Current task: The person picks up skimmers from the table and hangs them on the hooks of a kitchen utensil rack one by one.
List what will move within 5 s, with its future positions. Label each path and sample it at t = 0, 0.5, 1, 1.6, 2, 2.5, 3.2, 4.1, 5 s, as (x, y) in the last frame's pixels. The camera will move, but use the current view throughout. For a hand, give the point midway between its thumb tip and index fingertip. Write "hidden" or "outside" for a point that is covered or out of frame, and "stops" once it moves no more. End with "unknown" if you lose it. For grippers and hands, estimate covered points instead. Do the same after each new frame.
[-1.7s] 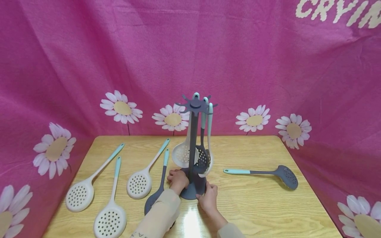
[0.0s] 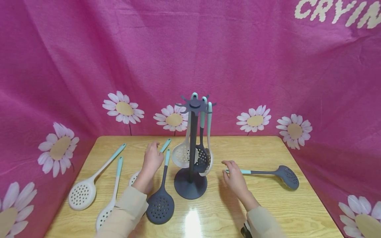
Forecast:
dark gray skimmer with mint handle: (270, 173) (270, 173) (270, 173) (270, 173) (270, 173) (271, 165) (252, 139) (234, 146) (221, 148)
left hand: (166, 146) (168, 116) (185, 114) stops
right hand: (224, 165) (240, 152) (240, 162) (241, 170) (242, 170) (245, 159) (243, 131) (230, 125) (217, 131)

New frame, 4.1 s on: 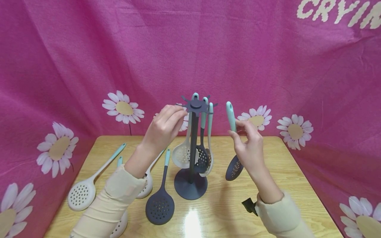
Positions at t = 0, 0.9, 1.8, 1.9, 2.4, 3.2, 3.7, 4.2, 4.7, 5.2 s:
dark gray skimmer with mint handle: (236, 147) (223, 149) (213, 151) stops
right hand: (231, 126) (218, 132) (211, 133) (211, 134) (209, 135) (223, 109) (218, 102) (217, 104) stops

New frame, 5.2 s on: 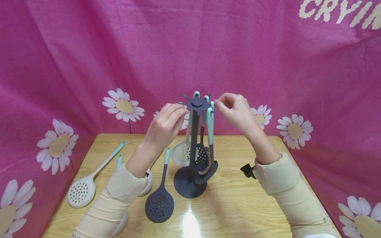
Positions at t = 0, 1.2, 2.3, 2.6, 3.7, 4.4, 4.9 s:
dark gray skimmer with mint handle: (162, 188) (162, 188) (163, 189) (163, 189) (161, 181) (155, 155) (159, 134)
left hand: (189, 114) (170, 137) (170, 164) (169, 165) (168, 155) (166, 134) (170, 120)

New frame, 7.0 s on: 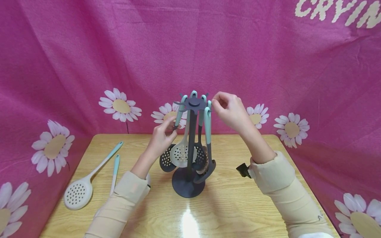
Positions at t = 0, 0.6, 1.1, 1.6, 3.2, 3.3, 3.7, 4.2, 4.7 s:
white skimmer with mint handle: (147, 172) (147, 172) (147, 172) (147, 172) hidden (149, 163) (150, 161) (148, 157) (149, 141)
left hand: (181, 124) (181, 123) (164, 123) (160, 142) unknown

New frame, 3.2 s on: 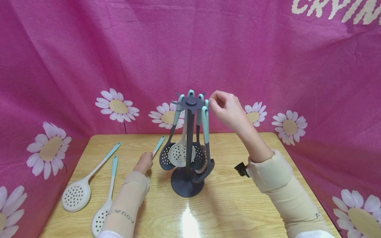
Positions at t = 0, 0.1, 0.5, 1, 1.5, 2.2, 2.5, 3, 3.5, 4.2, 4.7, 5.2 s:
white skimmer with mint handle: hidden (148, 163) (148, 161) (146, 158) (146, 142) (147, 136) (148, 139) (150, 143) (156, 146) (163, 146) stops

